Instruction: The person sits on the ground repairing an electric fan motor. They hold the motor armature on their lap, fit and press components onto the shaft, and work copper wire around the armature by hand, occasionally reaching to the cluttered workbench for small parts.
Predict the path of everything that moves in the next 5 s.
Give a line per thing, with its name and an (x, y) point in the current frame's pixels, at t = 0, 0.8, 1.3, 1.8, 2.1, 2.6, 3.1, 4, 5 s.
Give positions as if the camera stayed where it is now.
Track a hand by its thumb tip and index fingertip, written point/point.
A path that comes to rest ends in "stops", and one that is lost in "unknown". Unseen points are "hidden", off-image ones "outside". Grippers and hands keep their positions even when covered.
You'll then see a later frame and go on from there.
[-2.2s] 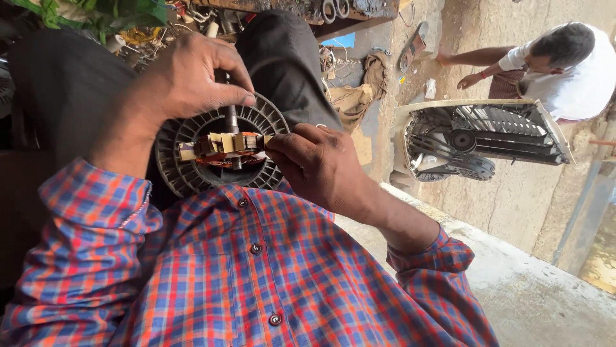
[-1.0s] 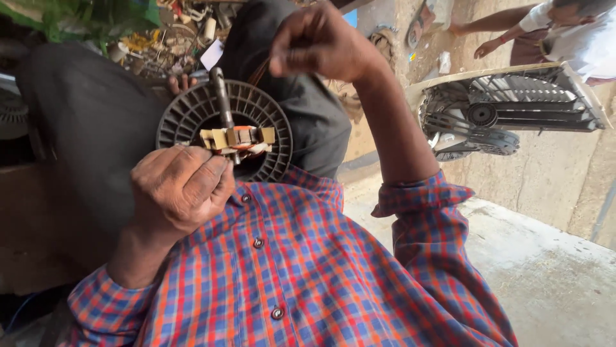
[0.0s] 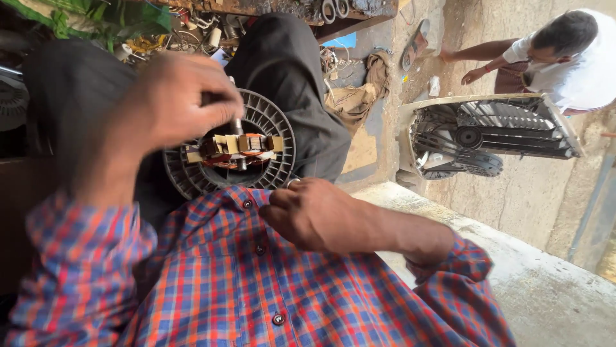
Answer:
fan motor armature with steel shaft: (237, 146) (240, 148) (239, 147) (246, 148) (237, 148) (250, 144) (244, 150) stops
thin copper winding wire: (262, 183) (245, 106) (263, 183) (263, 83) (270, 172) (260, 85) (263, 184) (264, 185) (264, 180)
left hand: (244, 114)/(242, 102) (231, 170)/(226, 171) (250, 120)/(243, 109) (256, 123)/(243, 118) (243, 111)/(239, 100) (246, 140)/(237, 138) (246, 138)/(248, 133) (239, 126)/(239, 118) (253, 173)/(254, 165)
right hand: (279, 225)/(272, 210) (250, 86)/(253, 78) (288, 218)/(282, 204) (289, 45)/(299, 45) (287, 201)/(280, 190) (276, 51)/(281, 48) (288, 234)/(274, 215) (291, 236)/(283, 221) (286, 214)/(275, 202)

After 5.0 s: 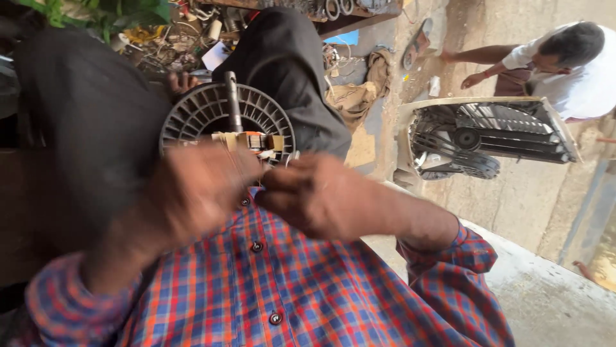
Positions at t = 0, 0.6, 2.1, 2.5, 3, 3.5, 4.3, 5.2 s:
thin copper winding wire: (261, 173) (288, 90) (246, 121) (287, 92) (266, 173) (278, 116) (258, 97) (250, 98)
left hand: (249, 166)/(251, 157) (258, 107)/(246, 95) (244, 178)/(240, 175) (260, 104)/(246, 91) (233, 173)/(234, 161) (251, 103)/(242, 94) (239, 160)/(232, 158) (237, 164)/(230, 163)
right hand: (282, 209)/(271, 197) (303, 79)/(308, 75) (248, 123)/(249, 112) (300, 72)/(310, 66) (302, 196)/(290, 185) (292, 106)/(297, 100) (269, 67)/(271, 61) (261, 72)/(259, 66)

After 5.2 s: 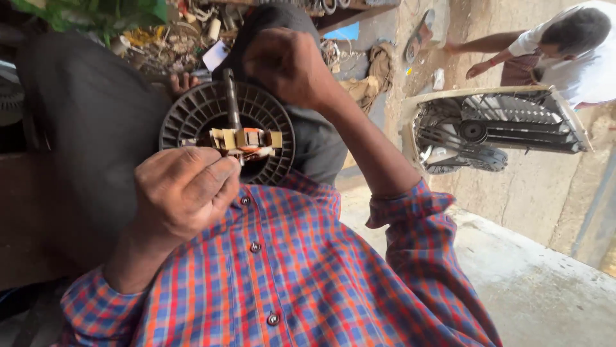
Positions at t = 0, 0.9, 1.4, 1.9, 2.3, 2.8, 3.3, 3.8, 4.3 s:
thin copper winding wire: (245, 96) (242, 119) (268, 156) (248, 94) (266, 155) (245, 97) (264, 168) (249, 98) (257, 184)
left hand: (233, 163)/(224, 162) (236, 176)/(233, 168) (242, 108)/(240, 97) (228, 163)/(220, 162) (241, 114)/(238, 103) (231, 165)/(226, 164) (239, 109)/(233, 99) (231, 157)/(220, 155) (239, 119)/(234, 107)
right hand: (256, 70)/(253, 63) (252, 115)/(242, 107) (288, 181)/(283, 168) (260, 61)/(260, 54) (288, 174)/(283, 158) (253, 69)/(255, 65) (286, 190)/(284, 183) (256, 67)/(259, 63) (282, 217)/(272, 205)

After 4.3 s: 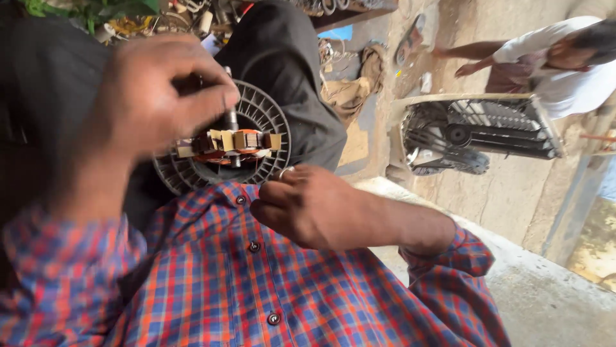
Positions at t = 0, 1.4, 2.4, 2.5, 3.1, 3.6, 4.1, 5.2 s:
fan motor armature with steel shaft: (232, 143) (244, 139) (235, 136) (232, 136) (236, 139) (243, 139) (235, 136) (235, 137)
thin copper winding wire: (254, 181) (252, 85) (279, 65) (279, 92) (264, 124) (256, 70) (258, 168) (241, 111)
left hand: (238, 114)/(233, 101) (238, 120)/(229, 123) (281, 104)/(259, 88) (271, 97)/(257, 82) (257, 180)/(246, 159) (253, 116)/(236, 106) (251, 176)/(251, 162) (233, 171)/(229, 170)
right hand: (279, 216)/(270, 204) (278, 38)/(282, 38) (298, 47)/(305, 46) (302, 64)/(310, 64) (271, 128)/(282, 110) (281, 58)/(291, 53) (284, 197)/(273, 184) (247, 101)/(246, 92)

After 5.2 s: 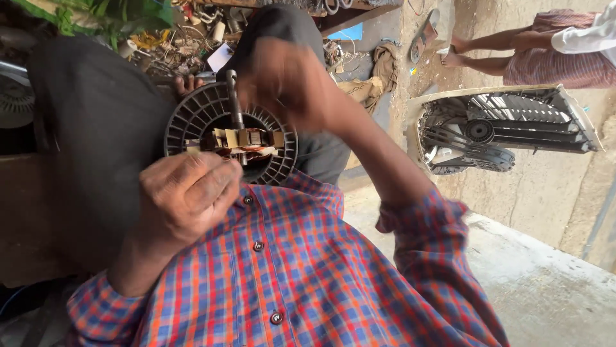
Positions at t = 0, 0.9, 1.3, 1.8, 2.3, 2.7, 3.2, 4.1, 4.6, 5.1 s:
thin copper winding wire: (245, 114) (251, 156) (290, 71) (251, 156) (281, 135) (247, 128) (274, 148) (271, 145) (250, 101) (269, 169)
left hand: (240, 172)/(235, 171) (249, 183)/(252, 177) (269, 103)/(253, 92) (250, 175)/(244, 173) (254, 108)/(249, 97) (242, 177)/(237, 176) (248, 106)/(241, 96) (245, 111)/(238, 100) (240, 165)/(232, 166) (243, 109)/(238, 100)
right hand: (252, 103)/(250, 95) (275, 154)/(260, 138) (305, 46)/(314, 42) (267, 145)/(261, 137) (293, 135)/(293, 131) (264, 118)/(260, 108) (295, 154)/(294, 148) (292, 155)/(289, 143) (257, 77)/(256, 71) (292, 203)/(286, 186)

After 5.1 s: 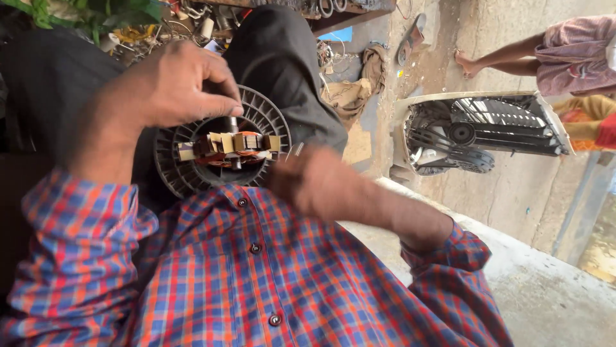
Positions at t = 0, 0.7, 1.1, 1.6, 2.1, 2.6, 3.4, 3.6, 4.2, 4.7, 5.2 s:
fan motor armature with steel shaft: (232, 145) (233, 141) (235, 144) (244, 143) (231, 144) (230, 148) (230, 140) (222, 136) (219, 130) (229, 124) (228, 132)
thin copper winding wire: (262, 170) (282, 88) (252, 178) (281, 70) (252, 171) (274, 84) (250, 135) (238, 121) (238, 115) (245, 93) (241, 103)
left hand: (235, 108)/(230, 99) (259, 102)/(244, 87) (243, 173)/(244, 156) (254, 113)/(239, 102) (246, 181)/(255, 168) (102, 111)/(94, 110) (196, 150)/(198, 133) (190, 147)/(189, 131) (187, 138)/(183, 123) (210, 137)/(217, 123) (237, 153)/(236, 129)
right hand: (286, 204)/(279, 187) (299, 73)/(306, 69) (268, 205)/(266, 193) (302, 38)/(306, 35) (275, 195)/(264, 181) (303, 62)/(307, 59) (248, 149)/(249, 132) (238, 137)/(239, 124) (229, 129)/(232, 115) (232, 137)/(236, 125) (259, 96)/(235, 78)

